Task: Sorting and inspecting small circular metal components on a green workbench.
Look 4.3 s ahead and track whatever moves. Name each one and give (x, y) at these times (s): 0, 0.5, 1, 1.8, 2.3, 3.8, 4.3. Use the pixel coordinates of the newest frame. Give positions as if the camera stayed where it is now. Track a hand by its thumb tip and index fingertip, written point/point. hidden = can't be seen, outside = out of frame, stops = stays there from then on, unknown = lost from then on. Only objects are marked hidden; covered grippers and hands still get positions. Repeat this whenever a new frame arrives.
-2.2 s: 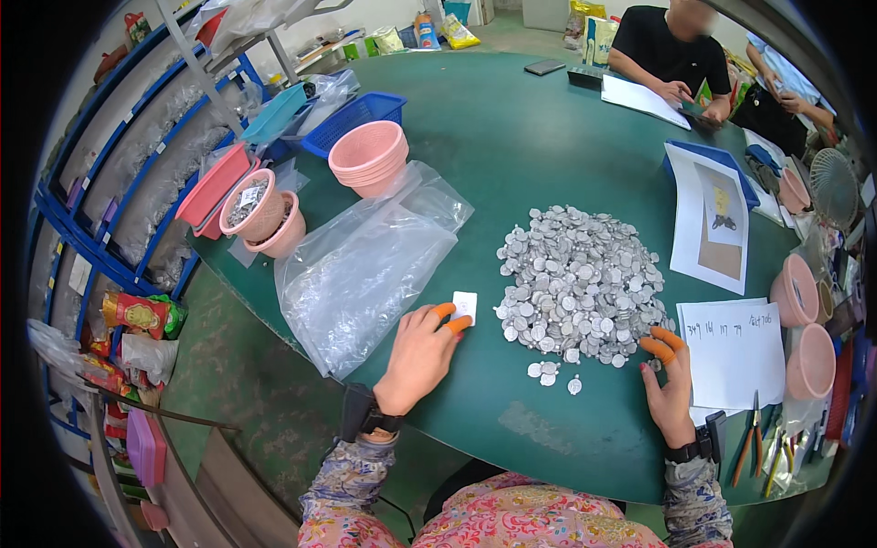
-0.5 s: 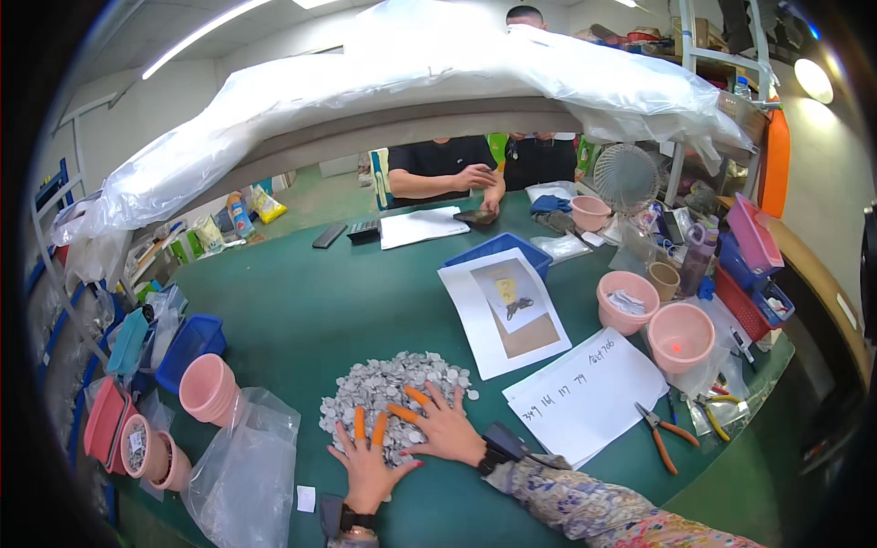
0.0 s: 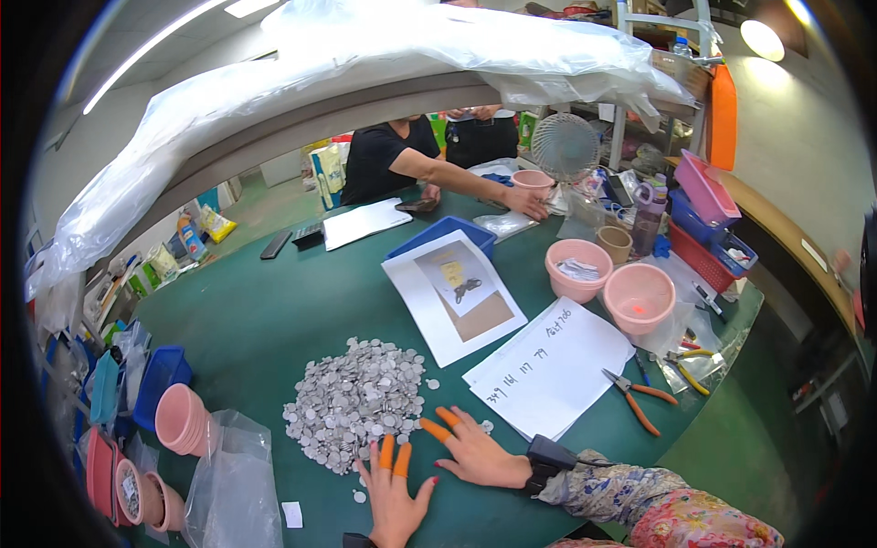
left hand: (433, 482)/(404, 448) (448, 486)/(428, 456) (370, 468)/(361, 452) (363, 471)/(357, 453) (357, 472)/(354, 455) (387, 475)/(381, 455) (417, 480)/(412, 469)
right hand: (437, 462)/(423, 421) (444, 444)/(430, 409) (414, 374)/(406, 351) (451, 431)/(437, 404) (441, 454)/(427, 423) (448, 463)/(431, 436) (441, 450)/(426, 426)

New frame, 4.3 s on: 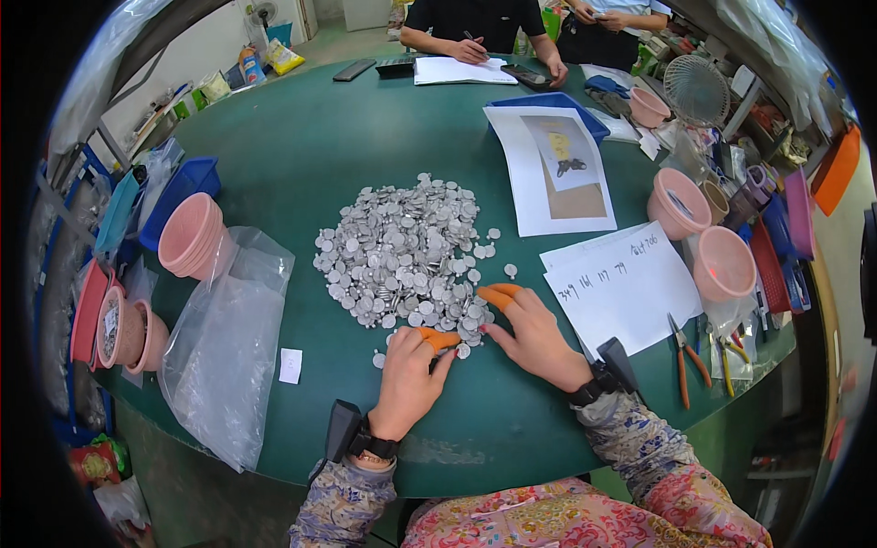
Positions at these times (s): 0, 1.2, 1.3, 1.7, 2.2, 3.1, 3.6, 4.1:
small silver metal disc: hidden (443, 316) (447, 322) (451, 329) (450, 328) (451, 329) (459, 335) (460, 337)
left hand: (451, 356)/(451, 342) (432, 312)/(442, 303) (435, 318)/(445, 308) (442, 324)/(450, 315) (441, 324)/(450, 317) (443, 324)/(452, 317) (449, 333)/(457, 323) (454, 333)/(463, 320)
right hand: (490, 329)/(485, 295) (518, 286)/(516, 260) (515, 290)/(512, 269) (512, 294)/(513, 285) (509, 295)/(511, 287) (511, 297)/(507, 286) (505, 295)/(501, 279) (508, 327)/(498, 314)

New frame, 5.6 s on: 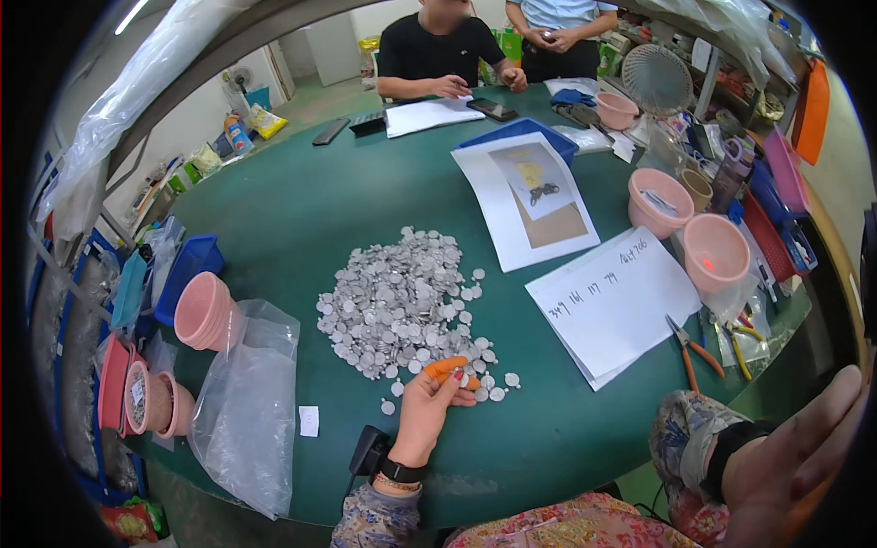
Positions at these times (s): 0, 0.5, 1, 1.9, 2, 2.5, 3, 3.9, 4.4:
small silver metal disc: (463, 378) (461, 383) (465, 388) (489, 398) (486, 394) (467, 379) (470, 380) (442, 395) (441, 396)
left hand: (458, 375)/(464, 362) (457, 379)/(463, 368) (457, 382)/(464, 371) (481, 389)/(496, 380) (478, 386)/(493, 379) (471, 381)/(471, 359) (465, 378)/(473, 361) (400, 351)/(467, 348) (397, 354)/(467, 346)
right hand: (802, 490)/(791, 493) (520, 393)/(506, 349) (490, 382)/(487, 366) (506, 370)/(493, 354) (501, 385)/(483, 371) (492, 396)/(483, 357) (495, 397)/(480, 367) (501, 386)/(498, 351) (503, 383)/(499, 349)

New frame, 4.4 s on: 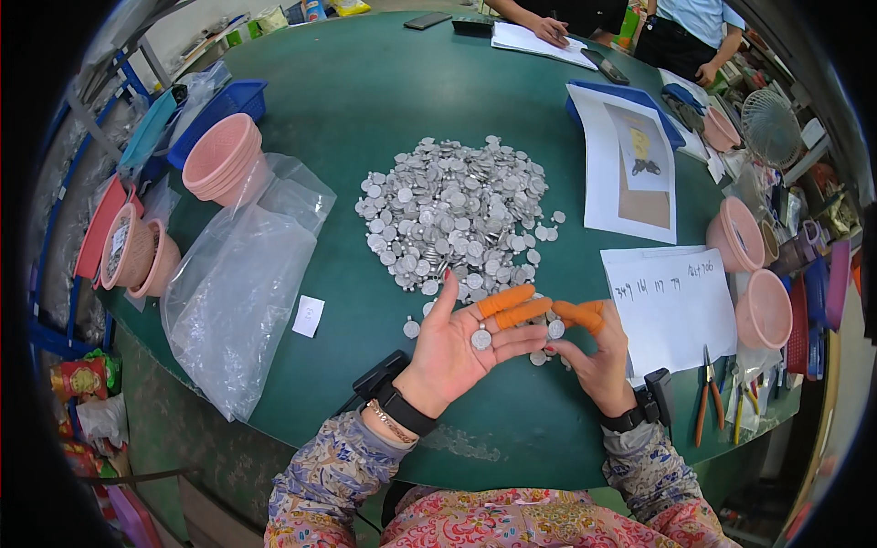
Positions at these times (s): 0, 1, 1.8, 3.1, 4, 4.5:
small silver metal disc: (481, 338) (542, 421) stops
small silver metal disc: hidden hidden (546, 344) (523, 332) (541, 341) (524, 345)
small silver metal disc: hidden hidden (585, 352) (576, 326) (559, 342) (572, 326)
left hand: (446, 272)/(528, 292) (531, 321)/(539, 290) (541, 343)/(552, 339) (524, 332)/(534, 320) (535, 341)/(543, 339) (516, 325)/(539, 322)
right hand: (546, 346)/(561, 308) (556, 327)/(562, 309) (561, 344)/(561, 326) (563, 335)/(563, 325) (557, 339)/(546, 341) (572, 327)/(565, 328)

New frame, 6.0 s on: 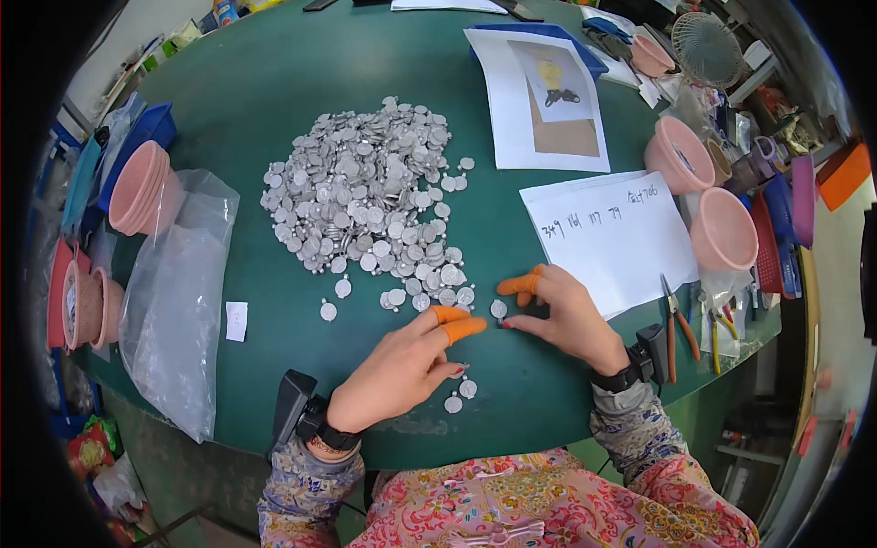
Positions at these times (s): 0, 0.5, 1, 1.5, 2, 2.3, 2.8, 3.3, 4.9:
small silver metal disc: (499, 310) (495, 325) (479, 360) (467, 365) stops
left hand: (458, 364)/(475, 336) (416, 300)/(423, 277) (397, 336)/(399, 319) (450, 311)/(457, 295) (459, 315)/(484, 305) (460, 313)/(482, 303) (458, 311)/(476, 291) (458, 311)/(476, 291) (463, 314)/(474, 299)
right hand: (514, 319)/(515, 297) (515, 326)/(505, 304) (498, 358)/(486, 343) (487, 292)/(481, 276) (493, 306)/(485, 291) (492, 305)/(482, 289) (483, 314)/(477, 276) (478, 319)/(470, 277) (496, 309)/(494, 290)

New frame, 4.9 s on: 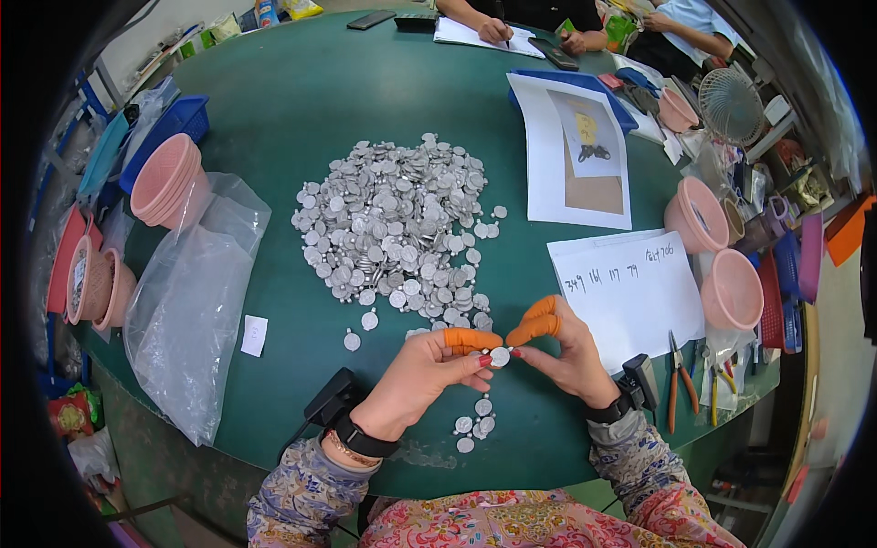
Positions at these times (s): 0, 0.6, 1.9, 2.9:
small silver metal disc: (499, 356) (495, 352) (473, 341) (484, 345)
left hand: (485, 358)/(495, 345) (481, 359)/(490, 341) (467, 339)/(478, 318) (470, 349)/(488, 321)
right hand: (514, 356)/(516, 339) (507, 355)/(506, 331) (511, 326)/(506, 322) (510, 327)/(507, 329)

